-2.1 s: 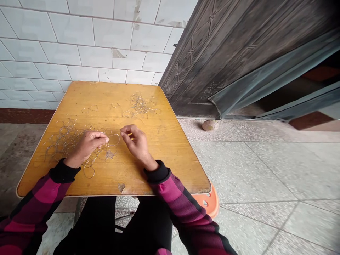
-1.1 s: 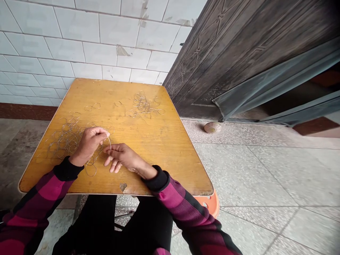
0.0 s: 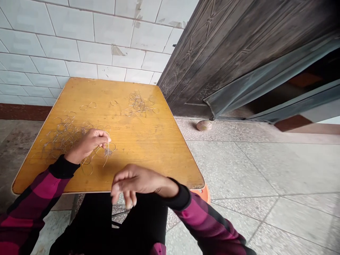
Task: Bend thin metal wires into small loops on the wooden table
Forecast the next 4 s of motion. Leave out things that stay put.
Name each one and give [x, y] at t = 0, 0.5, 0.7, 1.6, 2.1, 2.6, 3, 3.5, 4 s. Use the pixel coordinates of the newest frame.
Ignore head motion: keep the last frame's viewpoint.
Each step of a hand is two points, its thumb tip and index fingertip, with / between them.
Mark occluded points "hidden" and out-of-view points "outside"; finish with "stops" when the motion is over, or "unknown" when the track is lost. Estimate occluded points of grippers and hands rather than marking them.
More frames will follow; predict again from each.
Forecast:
thin metal wire: [108, 150] [122, 146] [122, 144] [122, 147] [121, 150] [122, 147] [125, 146] [131, 146] [134, 140]
left hand: [110, 140]/[109, 143] [122, 150]/[122, 151] [121, 149]/[121, 152] [115, 137]/[116, 141] [113, 135]/[114, 140] [117, 136]/[117, 142] [125, 145]/[124, 149] [130, 159]/[124, 163] [133, 158]/[127, 163]
right hand: [111, 182]/[112, 188] [123, 140]/[125, 143] [125, 138]/[127, 141] [120, 145]/[123, 149] [123, 142]/[121, 140] [125, 139]/[124, 142] [126, 137]/[127, 141] [131, 133]/[132, 137] [135, 130]/[136, 135]

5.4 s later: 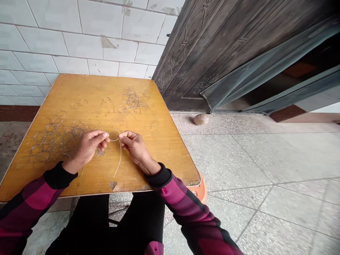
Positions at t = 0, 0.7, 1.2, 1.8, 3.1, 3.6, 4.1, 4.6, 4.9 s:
left hand: [108, 133]/[108, 139] [112, 139]/[111, 144] [112, 138]/[112, 143] [114, 139]/[112, 142] [110, 136]/[109, 138] [113, 139]/[111, 141] [117, 143]/[116, 144] [119, 152]/[120, 154] [119, 156]/[120, 157]

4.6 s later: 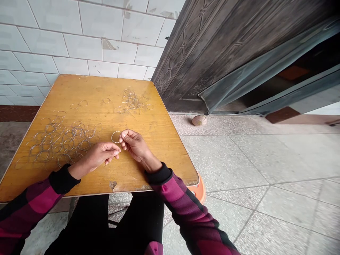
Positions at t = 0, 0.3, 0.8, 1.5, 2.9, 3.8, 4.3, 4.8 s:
thin metal wire: [120, 142] [123, 141] [138, 143] [143, 139] [139, 137] stops
thin metal wire: hidden hidden hidden hidden hidden [100, 131] [107, 128] [110, 141]
left hand: [119, 152]/[120, 154] [119, 156]/[120, 157] [122, 165]/[120, 168] [108, 143]/[107, 145] [88, 133]/[94, 131] [91, 135]/[93, 139] [87, 129]/[92, 127] [104, 141]/[106, 143]
right hand: [122, 134]/[122, 138] [124, 133]/[125, 135] [134, 129]/[137, 134] [148, 133]/[147, 136] [106, 151]/[106, 152] [106, 138]/[106, 141] [118, 128]/[120, 128] [112, 137]/[111, 136]

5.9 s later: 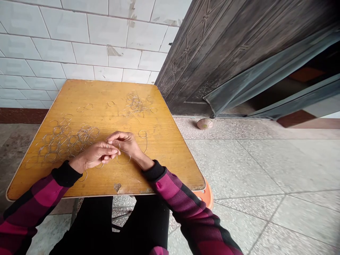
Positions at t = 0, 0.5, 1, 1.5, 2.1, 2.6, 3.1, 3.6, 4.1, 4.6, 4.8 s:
thin metal wire: [119, 150] [114, 141] [105, 139] [104, 141] [104, 143] [104, 143] [113, 144] [113, 139] stops
left hand: [118, 152]/[118, 155] [111, 140]/[110, 143] [105, 132]/[104, 135] [104, 131]/[103, 135] [105, 132]/[104, 137] [106, 133]/[103, 137] [116, 146]/[117, 148] [115, 143]/[116, 147] [114, 143]/[114, 148] [115, 142]/[116, 144] [115, 142]/[117, 141]
right hand: [109, 141]/[109, 141] [117, 135]/[114, 133] [109, 144]/[109, 145] [107, 150]/[108, 151] [101, 156]/[103, 154] [102, 158]/[104, 153] [115, 136]/[116, 139] [113, 137]/[111, 135] [111, 139]/[112, 137] [115, 136]/[115, 137] [117, 135]/[116, 135]

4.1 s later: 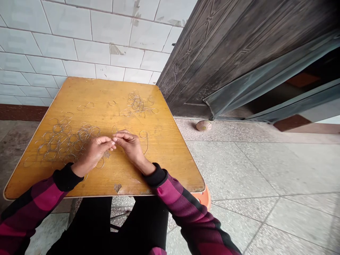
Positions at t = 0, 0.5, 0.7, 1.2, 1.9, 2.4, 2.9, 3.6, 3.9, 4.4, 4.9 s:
thin metal wire: [113, 139] [113, 138] [116, 138] [116, 140] [124, 140] [129, 140] [118, 140] [116, 144] [113, 150] [112, 154] [112, 149]
left hand: [115, 142]/[115, 147] [117, 142]/[117, 144] [116, 142]/[118, 141] [117, 144]/[117, 146] [123, 153]/[118, 158] [127, 169]/[124, 173] [119, 144]/[119, 148] [107, 132]/[107, 138] stops
right hand: [113, 139]/[113, 137] [117, 135]/[117, 137] [118, 134]/[117, 135] [118, 135]/[117, 135] [126, 130]/[125, 130] [132, 124]/[134, 124] [120, 134]/[119, 134] [116, 138]/[116, 139] [113, 142]/[112, 143] stops

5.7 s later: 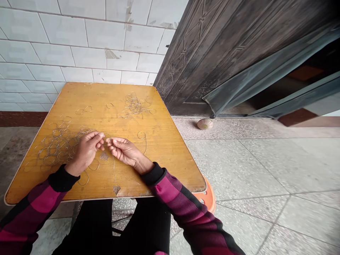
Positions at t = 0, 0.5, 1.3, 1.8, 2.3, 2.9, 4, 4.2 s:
thin metal wire: [112, 152] [112, 151] [160, 146] [159, 143] stops
left hand: [106, 134]/[104, 139] [104, 135]/[104, 140] [109, 141]/[108, 141] [107, 140]/[106, 139] [78, 122]/[76, 121] [94, 135]/[92, 128] [105, 141]/[103, 130] [106, 141]/[104, 133]
right hand: [110, 140]/[108, 140] [111, 141]/[111, 143] [157, 134]/[161, 138] [167, 136]/[163, 135] [111, 152]/[110, 153] [101, 138]/[104, 141] [114, 130]/[115, 133] [110, 133]/[110, 135]

